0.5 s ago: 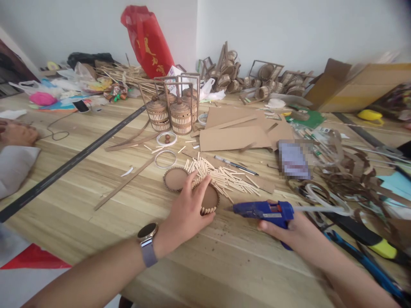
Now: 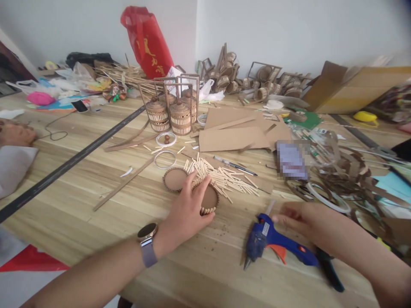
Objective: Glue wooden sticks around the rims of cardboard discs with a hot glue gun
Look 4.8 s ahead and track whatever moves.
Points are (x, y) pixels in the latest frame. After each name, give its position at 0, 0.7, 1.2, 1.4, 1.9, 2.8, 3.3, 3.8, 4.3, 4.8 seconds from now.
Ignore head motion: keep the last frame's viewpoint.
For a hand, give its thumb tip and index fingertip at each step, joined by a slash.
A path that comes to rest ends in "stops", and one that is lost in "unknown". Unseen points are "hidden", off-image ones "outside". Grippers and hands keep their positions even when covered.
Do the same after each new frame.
blue hot glue gun: (265, 237) (265, 237) (265, 237) (265, 237) (265, 237) (265, 237) (265, 237) (265, 237) (261, 233) (271, 209)
right hand: (270, 216)/(285, 229) (243, 183)/(235, 183) (227, 210)/(224, 214) (224, 209)/(222, 214) (223, 209)/(222, 215) (221, 209)/(221, 214) (221, 208)/(217, 210) (281, 248)/(279, 245) (277, 240)/(277, 238) (256, 220)/(255, 219)

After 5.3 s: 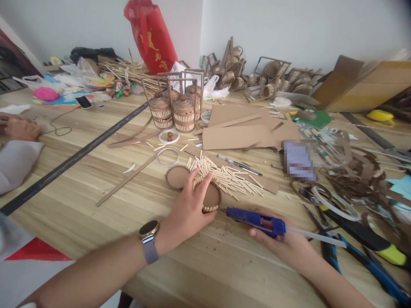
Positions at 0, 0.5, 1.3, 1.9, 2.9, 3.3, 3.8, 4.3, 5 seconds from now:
blue hot glue gun: (259, 222) (257, 222) (256, 223) (256, 223) (268, 234) (256, 247) stops
short wooden stick: hidden hidden hidden hidden hidden hidden (227, 196) (226, 203) (219, 207)
right hand: (245, 227)/(252, 229) (244, 227)/(255, 232) (243, 226)/(253, 230) (242, 226)/(255, 232) (269, 219)/(283, 232) (241, 196)/(235, 197) (241, 203)/(233, 197) (233, 207)/(227, 211) (222, 205)/(217, 211)

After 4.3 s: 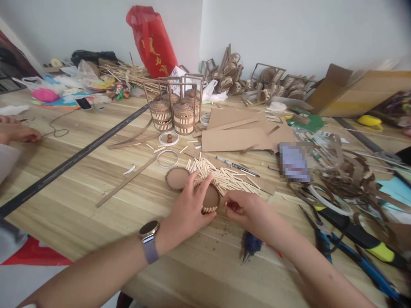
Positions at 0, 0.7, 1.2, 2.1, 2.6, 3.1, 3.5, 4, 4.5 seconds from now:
blue hot glue gun: (252, 244) (252, 244) (252, 244) (252, 244) (252, 244) (263, 213) (270, 190) (276, 190) (260, 210)
short wooden stick: (225, 204) (218, 208) hidden hidden hidden hidden hidden hidden hidden
right hand: (231, 207)/(225, 211) (221, 205)/(216, 211) (222, 205)/(218, 213) (233, 204)/(226, 201) (284, 240)/(277, 236) unknown

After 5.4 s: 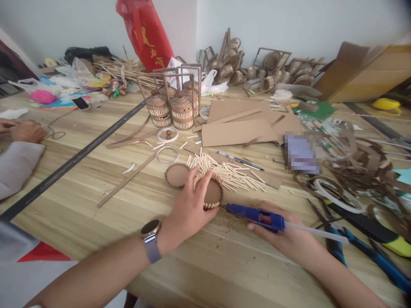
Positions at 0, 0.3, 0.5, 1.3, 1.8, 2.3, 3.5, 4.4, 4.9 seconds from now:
blue hot glue gun: (258, 216) (257, 217) (257, 216) (258, 218) (258, 217) (269, 209) (256, 245) stops
right hand: (247, 220)/(252, 221) (246, 220)/(251, 221) (246, 220)/(252, 223) (245, 220)/(254, 224) (245, 220)/(254, 224) (252, 212)/(256, 216) (243, 174)/(237, 174) (227, 207)/(227, 210) (227, 205)/(225, 210)

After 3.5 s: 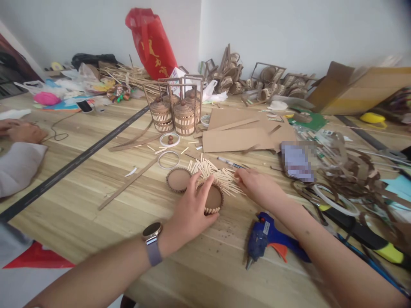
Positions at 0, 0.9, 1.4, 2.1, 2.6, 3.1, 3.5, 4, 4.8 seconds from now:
blue hot glue gun: (266, 236) (266, 236) (266, 236) (266, 236) (266, 236) (268, 232) (289, 222) (258, 224) (254, 225)
right hand: (242, 180)/(236, 180) (226, 212)/(227, 215) (226, 210)/(224, 215) (226, 208)/(221, 204) (288, 238)/(289, 240) (287, 234)/(279, 230) (269, 228)/(268, 224) (244, 228)/(252, 232) (243, 229)/(255, 234)

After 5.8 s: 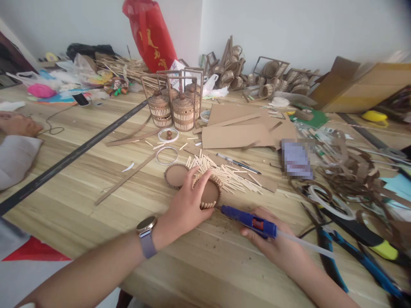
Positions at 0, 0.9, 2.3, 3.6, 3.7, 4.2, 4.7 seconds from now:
blue hot glue gun: (252, 222) (263, 229) (248, 241) stops
left hand: (208, 206)/(211, 169) (208, 207)/(211, 170) (210, 207)/(211, 170) (214, 216)/(214, 172) (214, 212)/(213, 171) (211, 204)/(213, 170) (211, 206)/(214, 171)
right hand: (239, 225)/(251, 231) (262, 220)/(268, 224) (227, 204)/(222, 207) (221, 203)/(219, 208) (220, 204)/(218, 209) (221, 204)/(215, 202) (284, 243)/(278, 237)

